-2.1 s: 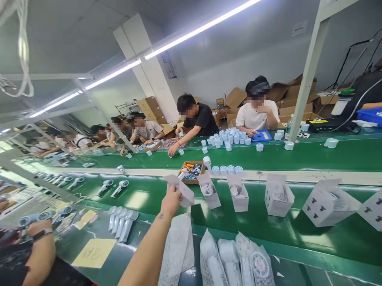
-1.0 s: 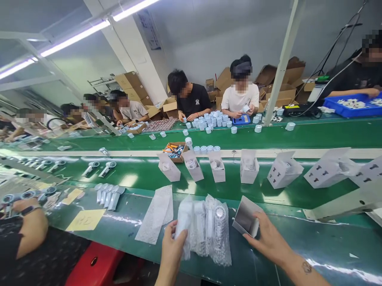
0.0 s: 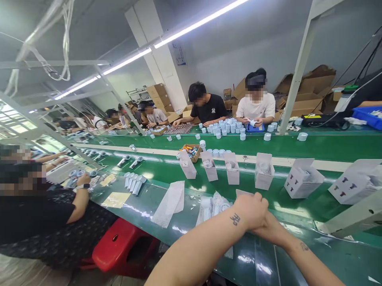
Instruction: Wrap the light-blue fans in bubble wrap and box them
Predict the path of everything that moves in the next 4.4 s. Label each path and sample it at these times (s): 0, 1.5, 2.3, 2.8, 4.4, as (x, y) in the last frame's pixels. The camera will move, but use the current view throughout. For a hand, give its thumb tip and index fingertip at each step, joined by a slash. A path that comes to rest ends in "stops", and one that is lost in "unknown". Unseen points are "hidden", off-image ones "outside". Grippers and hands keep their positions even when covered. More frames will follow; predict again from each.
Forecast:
white product box: (246, 200) (169, 164) stops
light-blue handheld fan: (139, 185) (139, 187) (158, 226) (170, 232) (211, 219)
bubble wrap bag: (168, 204) (168, 204) (175, 199) (169, 200) (211, 221)
light-blue handheld fan: (134, 184) (134, 184) (134, 184) (134, 184) (156, 191)
left hand: (264, 221)/(261, 210) (141, 192)/(140, 197) (162, 213)/(161, 217) (151, 213)/(153, 217) (151, 192)/(154, 200)
right hand: (250, 222)/(250, 204) (164, 181)/(168, 183) (152, 212)/(159, 213) (159, 212)/(167, 215) (172, 192)/(172, 197)

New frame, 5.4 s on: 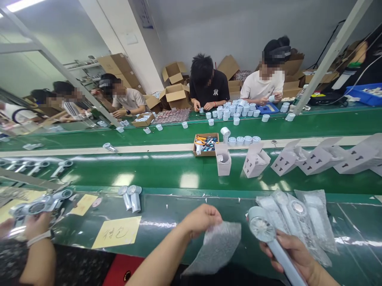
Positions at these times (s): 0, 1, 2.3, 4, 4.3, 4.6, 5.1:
light-blue handheld fan: (275, 245) (253, 247) hidden hidden hidden hidden (264, 220)
bubble wrap bag: (215, 249) (237, 202) hidden hidden hidden hidden (264, 222)
bunch of bubble wrap bags: hidden hidden hidden hidden hidden outside (221, 223)
left hand: (221, 220)/(219, 224) (232, 221)/(235, 225) unknown
right hand: (274, 237)/(262, 234) (253, 243)/(243, 226) unknown

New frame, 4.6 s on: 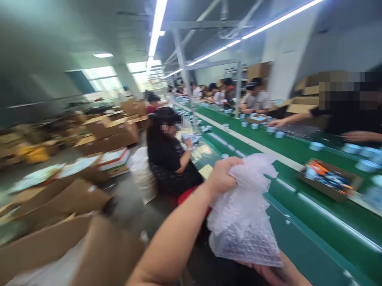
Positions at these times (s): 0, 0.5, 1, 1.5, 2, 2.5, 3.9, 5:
bunch of bubble wrap bags: (245, 213) (296, 245) (284, 239) (291, 214) (304, 222) (304, 215) stops
light-blue handheld fan: (232, 162) (232, 162) (231, 161) (313, 219) (374, 278) (361, 282) (313, 237) (338, 264)
bubble wrap bag: hidden hidden hidden hidden hidden (250, 215) (288, 221) (331, 220)
left hand: (243, 178)/(245, 170) (299, 257)/(300, 233) (234, 165)/(229, 164) (300, 208)/(295, 215) (307, 193)/(305, 198) (252, 206)/(252, 199) (305, 219)/(297, 220) (304, 215)/(316, 225)
right hand: (265, 241)/(243, 225) (308, 256)/(313, 247) (303, 261)/(314, 254) (325, 216)/(317, 219) (378, 266)/(366, 263) (350, 260)/(340, 256) (324, 245)/(303, 230) (336, 245)/(335, 244)

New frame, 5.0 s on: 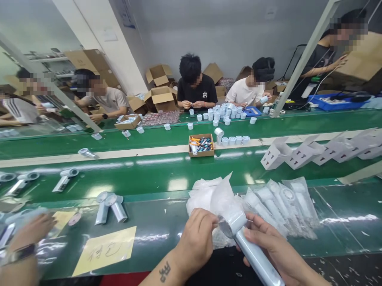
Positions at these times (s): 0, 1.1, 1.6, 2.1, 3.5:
light-blue handheld fan: (118, 208) (118, 208) (119, 208) hidden (239, 236)
bubble wrap bag: hidden hidden (172, 234) (172, 234) (211, 219)

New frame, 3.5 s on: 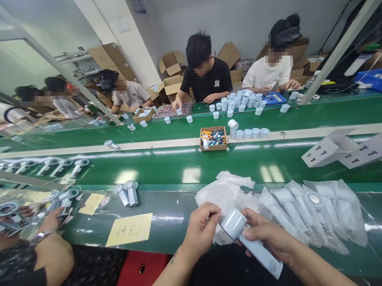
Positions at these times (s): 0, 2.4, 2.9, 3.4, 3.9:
bubble wrap bag: (220, 222) (260, 196) hidden hidden hidden
light-blue handheld fan: (132, 193) (138, 187) (308, 215) (282, 212) (268, 244)
bubble wrap bag: (235, 180) (235, 180) (251, 173) (262, 173) (249, 204)
left hand: (220, 216)/(224, 219) (150, 175)/(155, 184) (264, 166)/(261, 171) (260, 185)/(263, 187) (250, 207)/(246, 205)
right hand: (245, 238)/(241, 225) (251, 204)/(254, 203) (312, 197)/(308, 197) (293, 197)/(280, 194) (265, 230)/(255, 214)

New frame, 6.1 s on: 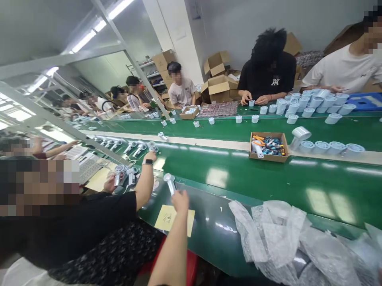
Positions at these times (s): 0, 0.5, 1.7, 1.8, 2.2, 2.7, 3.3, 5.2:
light-blue handheld fan: (171, 185) (209, 189) outside outside outside outside outside hidden
bubble wrap bag: (246, 230) (246, 230) (288, 229) (305, 243) (304, 240) (309, 245) (314, 242) hidden
left hand: (191, 191)/(189, 193) (219, 200)/(219, 203) (300, 257)/(290, 242) (297, 251)/(292, 242) (294, 256)/(291, 253) (316, 259)/(314, 266) (318, 269)/(332, 279) (286, 256)/(274, 227)

